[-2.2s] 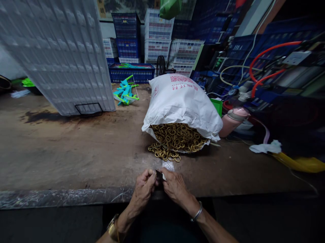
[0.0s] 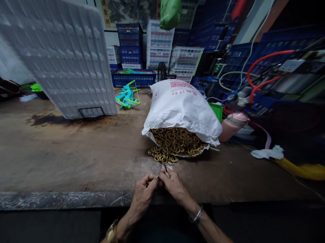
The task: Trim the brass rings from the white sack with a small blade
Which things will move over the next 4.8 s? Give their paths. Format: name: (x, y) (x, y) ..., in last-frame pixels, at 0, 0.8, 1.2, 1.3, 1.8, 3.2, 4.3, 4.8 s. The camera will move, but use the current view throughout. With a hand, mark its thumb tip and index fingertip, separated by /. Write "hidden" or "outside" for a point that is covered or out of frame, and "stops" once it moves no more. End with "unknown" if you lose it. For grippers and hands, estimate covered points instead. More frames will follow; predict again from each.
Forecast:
small blade with white handle: (167, 173) (167, 180) (167, 178) (171, 171) (175, 163) (170, 172) (165, 180) (166, 177)
brass ring: (158, 177) (163, 178) (165, 178) (168, 180) (154, 190) hidden hidden hidden
left hand: (159, 178)/(159, 184) (166, 176)/(163, 183) (167, 178)/(164, 185) (168, 181)/(166, 186) (159, 178)/(159, 183) (159, 176)/(159, 180) (158, 176)/(155, 182) (160, 182)/(157, 190)
right hand: (159, 172)/(161, 179) (171, 184)/(164, 181) (174, 182)/(168, 175) (176, 176)/(171, 170) (175, 164)/(174, 162) (161, 173)/(164, 177) (163, 181)/(160, 184) (171, 183)/(164, 178)

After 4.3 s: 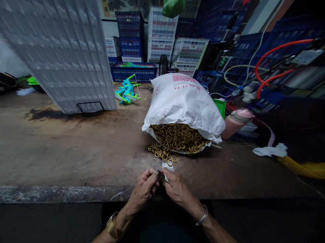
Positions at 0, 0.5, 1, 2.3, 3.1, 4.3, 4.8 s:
small blade with white handle: (165, 177) (166, 173) (173, 162) (170, 168) (165, 176) (175, 159) (175, 163)
brass ring: (158, 175) (160, 179) (150, 185) hidden hidden hidden hidden
left hand: (158, 173)/(155, 178) (159, 179)/(157, 187) (155, 174)/(154, 178) (159, 173)/(157, 176) (158, 174)/(157, 180) unknown
right hand: (163, 178)/(160, 180) (170, 179)/(164, 174) (171, 163)/(172, 160) (159, 169)/(160, 167) (165, 178)/(159, 177) (177, 160)/(175, 159) (173, 163)/(171, 165)

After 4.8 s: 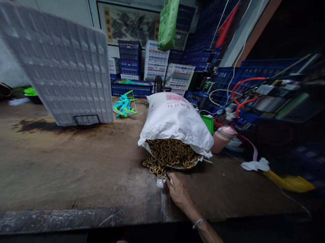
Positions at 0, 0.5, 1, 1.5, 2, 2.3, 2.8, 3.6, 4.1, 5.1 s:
small blade with white handle: (170, 180) (168, 183) (171, 185) (168, 184) (170, 185) (164, 196) (168, 183) (164, 187) (167, 184) (169, 184)
brass ring: hidden (159, 182) (159, 189) (160, 192) (160, 193) (159, 193) (162, 194) (146, 203) hidden hidden
brass ring: hidden hidden hidden hidden hidden hidden hidden (160, 176) (159, 187) (160, 193)
right hand: (168, 180)/(166, 181) (160, 182)/(163, 188) (161, 188)/(163, 193) (159, 184)/(160, 193) (162, 185)/(163, 194) (166, 201)/(158, 197) (169, 184)/(165, 182) (168, 189)/(162, 185) (161, 184)/(163, 189) (159, 184)/(160, 188)

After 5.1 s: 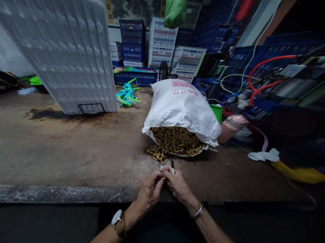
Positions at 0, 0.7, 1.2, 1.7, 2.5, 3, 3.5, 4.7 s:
small blade with white handle: (173, 169) (170, 169) (163, 179) (163, 180) (166, 161) (175, 163) (169, 167) (160, 174)
brass ring: (164, 178) (161, 176) (158, 176) (158, 176) (148, 181) hidden hidden hidden
brass ring: hidden hidden hidden hidden hidden (164, 160) (157, 165) (155, 172)
left hand: (163, 181)/(166, 178) (162, 176)/(160, 183) (158, 174)/(155, 180) (157, 176)/(154, 185) (149, 172)/(151, 175) (154, 168)/(154, 168) (155, 166)/(156, 169) (157, 171)/(154, 176)
right hand: (162, 170)/(163, 173) (161, 171)/(163, 176) (166, 185)/(158, 181) (168, 186)/(159, 180) (166, 163)/(163, 159) (166, 160)/(165, 161) (159, 165)/(158, 168) (165, 180)/(158, 175)

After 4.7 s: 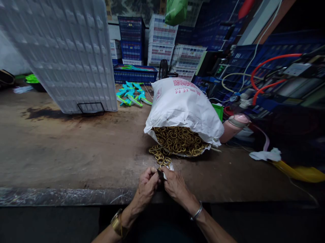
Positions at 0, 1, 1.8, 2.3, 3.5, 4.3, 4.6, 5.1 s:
small blade with white handle: (163, 175) (174, 160) (168, 170) (167, 175) (175, 163) (177, 164) (177, 164) (172, 166)
brass ring: (158, 173) (153, 182) hidden hidden hidden hidden hidden hidden
brass ring: hidden hidden (160, 171) (161, 173) (158, 183) hidden hidden hidden
left hand: (161, 172)/(157, 177) (155, 171)/(155, 175) (160, 172)/(158, 178) (160, 172)/(158, 177) (162, 177)/(161, 176) (167, 170)/(170, 165) (168, 174)/(171, 172) (165, 170)/(163, 173)
right hand: (168, 180)/(160, 175) (172, 161)/(172, 161) (161, 168)/(162, 173) (164, 174)/(162, 176) (176, 165)/(173, 162) (171, 166)/(171, 166) (169, 166)/(170, 167) (165, 166)/(167, 171)

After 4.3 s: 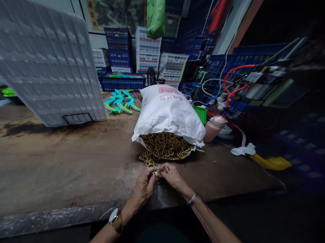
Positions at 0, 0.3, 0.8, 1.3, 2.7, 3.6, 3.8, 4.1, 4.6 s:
small blade with white handle: (167, 169) (165, 169) (161, 171) (159, 173) (160, 174) (158, 177) (160, 175) stops
brass ring: (158, 171) (157, 175) (153, 175) (151, 177) (153, 182) hidden hidden hidden hidden
brass ring: hidden hidden hidden hidden hidden (149, 179) (149, 181) (149, 182) (150, 186)
left hand: (156, 176)/(159, 170) (157, 179)/(160, 177) (154, 176)/(152, 180) (150, 175)/(149, 178) (151, 181)/(149, 185) (149, 179)/(147, 179) (148, 179)/(146, 180) (148, 180)/(148, 180) (148, 180)/(148, 184)
right hand: (160, 172)/(161, 171) (158, 172)/(160, 172) (154, 172)/(156, 177) (156, 173)/(153, 176) (161, 176)/(158, 178) (150, 175)/(155, 182) (150, 174)/(153, 181) (152, 175)/(155, 180) (150, 179)/(155, 182)

